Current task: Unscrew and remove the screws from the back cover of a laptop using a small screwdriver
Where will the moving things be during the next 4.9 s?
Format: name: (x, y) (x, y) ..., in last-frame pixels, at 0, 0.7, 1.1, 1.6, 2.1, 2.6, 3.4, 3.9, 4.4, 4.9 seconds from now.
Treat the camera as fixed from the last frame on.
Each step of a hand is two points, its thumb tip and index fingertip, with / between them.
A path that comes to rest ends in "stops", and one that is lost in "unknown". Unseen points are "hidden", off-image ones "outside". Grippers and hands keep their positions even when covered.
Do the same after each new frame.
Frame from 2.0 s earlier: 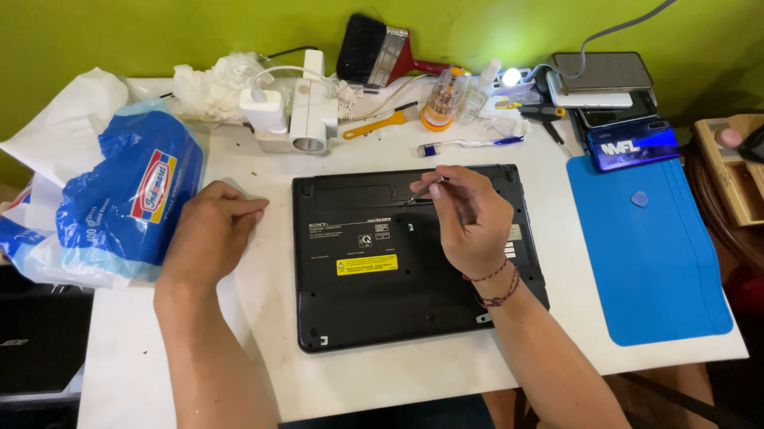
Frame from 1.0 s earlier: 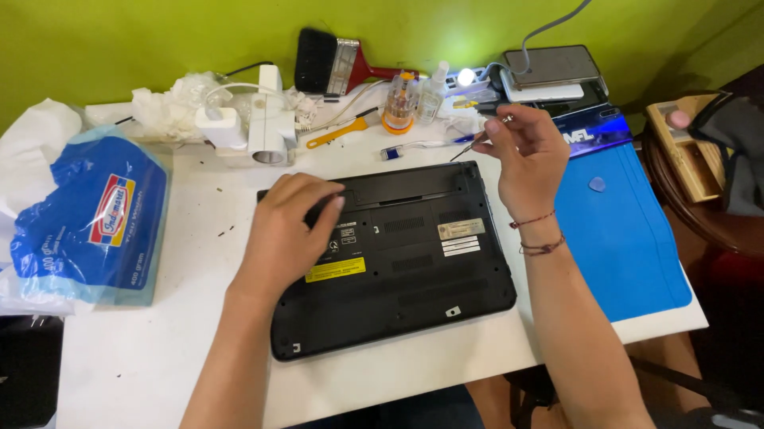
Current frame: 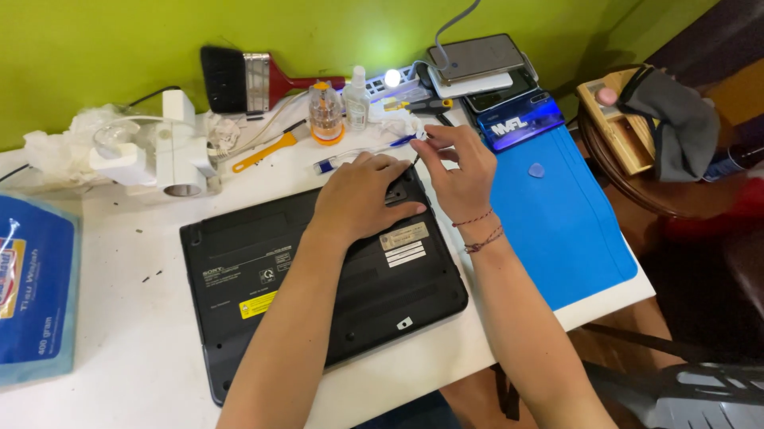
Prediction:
small precision screwdriver: (421, 151) (423, 151) (427, 148) (422, 147) (422, 148) (419, 152) (408, 154) (367, 167) (256, 224) (272, 209)
left hand: (424, 208)/(406, 164) (415, 218)/(379, 167) (414, 223)/(377, 170) (415, 222)/(378, 170) (412, 222)/(377, 168) (413, 222)/(378, 167) (391, 183)/(392, 169) (349, 180)/(347, 174) (150, 278)/(149, 275) (155, 269)/(161, 267)
right hand: (415, 140)/(428, 128) (426, 137)/(427, 125) (433, 135)/(434, 116) (425, 138)/(425, 120) (435, 136)/(426, 122) (428, 135)/(426, 120) (419, 147)/(423, 129) (384, 158)/(393, 144) (259, 220)/(254, 205) (278, 197)/(274, 181)

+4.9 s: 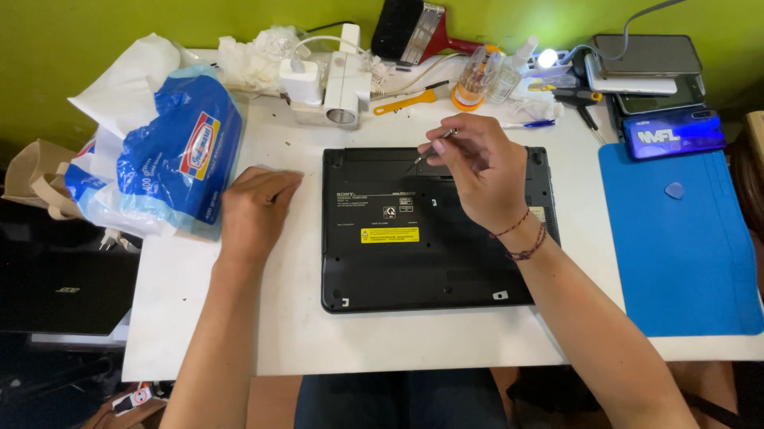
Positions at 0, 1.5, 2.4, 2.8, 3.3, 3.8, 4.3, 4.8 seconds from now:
small precision screwdriver: (430, 150) (459, 160) (454, 184) (536, 153) (566, 144) (550, 156) (542, 158) (543, 162)
left hand: (295, 180)/(303, 179) (413, 162)/(425, 151) stops
right hand: (439, 141)/(442, 124) (460, 154)/(466, 135) (459, 176)/(468, 159) (556, 132)/(563, 119) (579, 130)/(593, 118) (545, 147)/(567, 139) (538, 148)/(548, 144) (550, 151)/(546, 145)

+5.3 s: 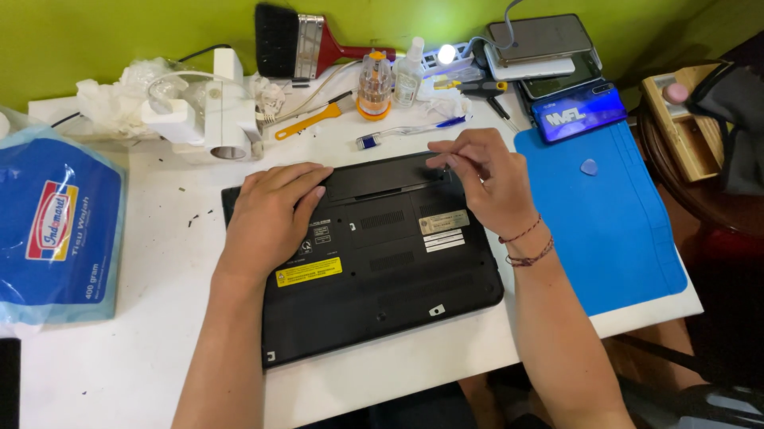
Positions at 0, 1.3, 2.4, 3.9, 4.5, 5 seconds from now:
small precision screwdriver: (448, 166) (452, 164) (469, 159) (487, 181) (478, 181) (478, 183)
left hand: (322, 190)/(330, 173) (322, 190)/(329, 173) (321, 189)/(330, 172) (471, 235)/(462, 161) stops
right hand: (452, 152)/(452, 151) (454, 156)/(460, 152) (470, 148)/(486, 138) (487, 167)/(504, 170) (474, 169)/(490, 171) (483, 172)/(482, 172)

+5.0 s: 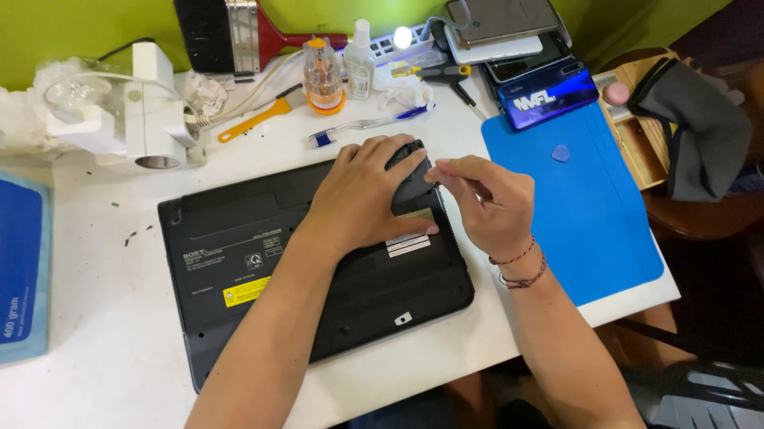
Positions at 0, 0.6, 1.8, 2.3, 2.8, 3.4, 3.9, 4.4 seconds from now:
right hand: (440, 168)/(438, 168) (445, 166)/(440, 156) (450, 165)/(446, 156) (436, 170)/(442, 159) (458, 162)/(448, 146) (450, 165)/(453, 160) (445, 167)/(466, 166) (436, 167)/(441, 148)

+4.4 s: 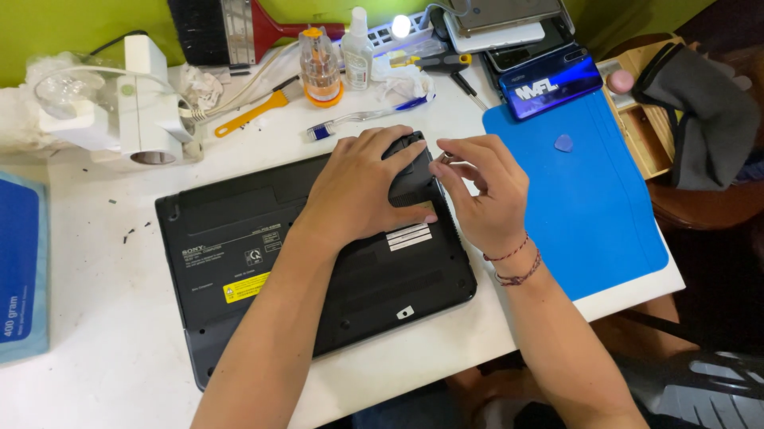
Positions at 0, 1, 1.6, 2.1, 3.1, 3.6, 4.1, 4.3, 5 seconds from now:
small precision screwdriver: (441, 168) (440, 168) (439, 169) (440, 171) (444, 166) (441, 168) (446, 167) (449, 166) (464, 155)
left hand: (429, 220)/(422, 146) (430, 221)/(423, 147) (429, 223)/(423, 146) (430, 221)/(422, 146) (428, 220)/(425, 145) (429, 221)/(424, 146) (429, 220)/(423, 148) (429, 201)/(436, 167) (320, 144)/(324, 139)
right hand: (438, 158)/(442, 139) (457, 155)/(451, 141) (444, 157)/(441, 145) (449, 157)/(448, 150) (455, 156)/(456, 135) (453, 156)/(454, 139) (463, 157)/(464, 139) (464, 157)/(470, 140) (480, 143)/(493, 124)

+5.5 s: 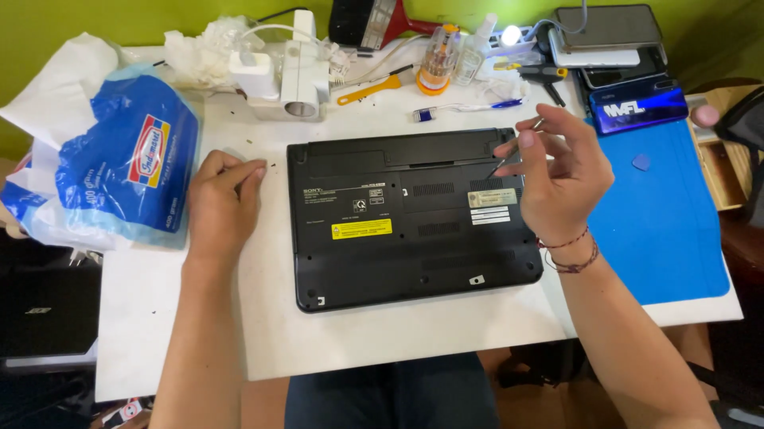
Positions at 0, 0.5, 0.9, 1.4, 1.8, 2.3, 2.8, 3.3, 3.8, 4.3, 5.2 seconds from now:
small precision screwdriver: (512, 150) (448, 175) (334, 241) (318, 241) (309, 243) (341, 206) (342, 206) (332, 220) (343, 210) (337, 215) (344, 210)
black Sony laptop: (411, 218) (411, 218) (411, 218) (411, 214) (410, 214) (437, 188) stops
left hand: (258, 169)/(262, 159) (246, 198)/(254, 185) (337, 314)/(290, 222) (348, 308)/(291, 222) (349, 305)/(293, 221) (375, 290)/(323, 204) (293, 166)/(315, 170) (315, 175)/(325, 173) (316, 171)/(326, 169) (319, 170)/(327, 170) (325, 169)/(327, 170)
right hand: (527, 132)/(537, 113) (456, 159)/(457, 130) (330, 236)/(330, 213) (320, 233)/(325, 220) (307, 240)/(312, 230) (339, 205)/(344, 195) (336, 207)/(341, 205) (330, 221)/(328, 225) (342, 210)/(338, 200) (338, 210)/(329, 208) (344, 209)/(335, 191)

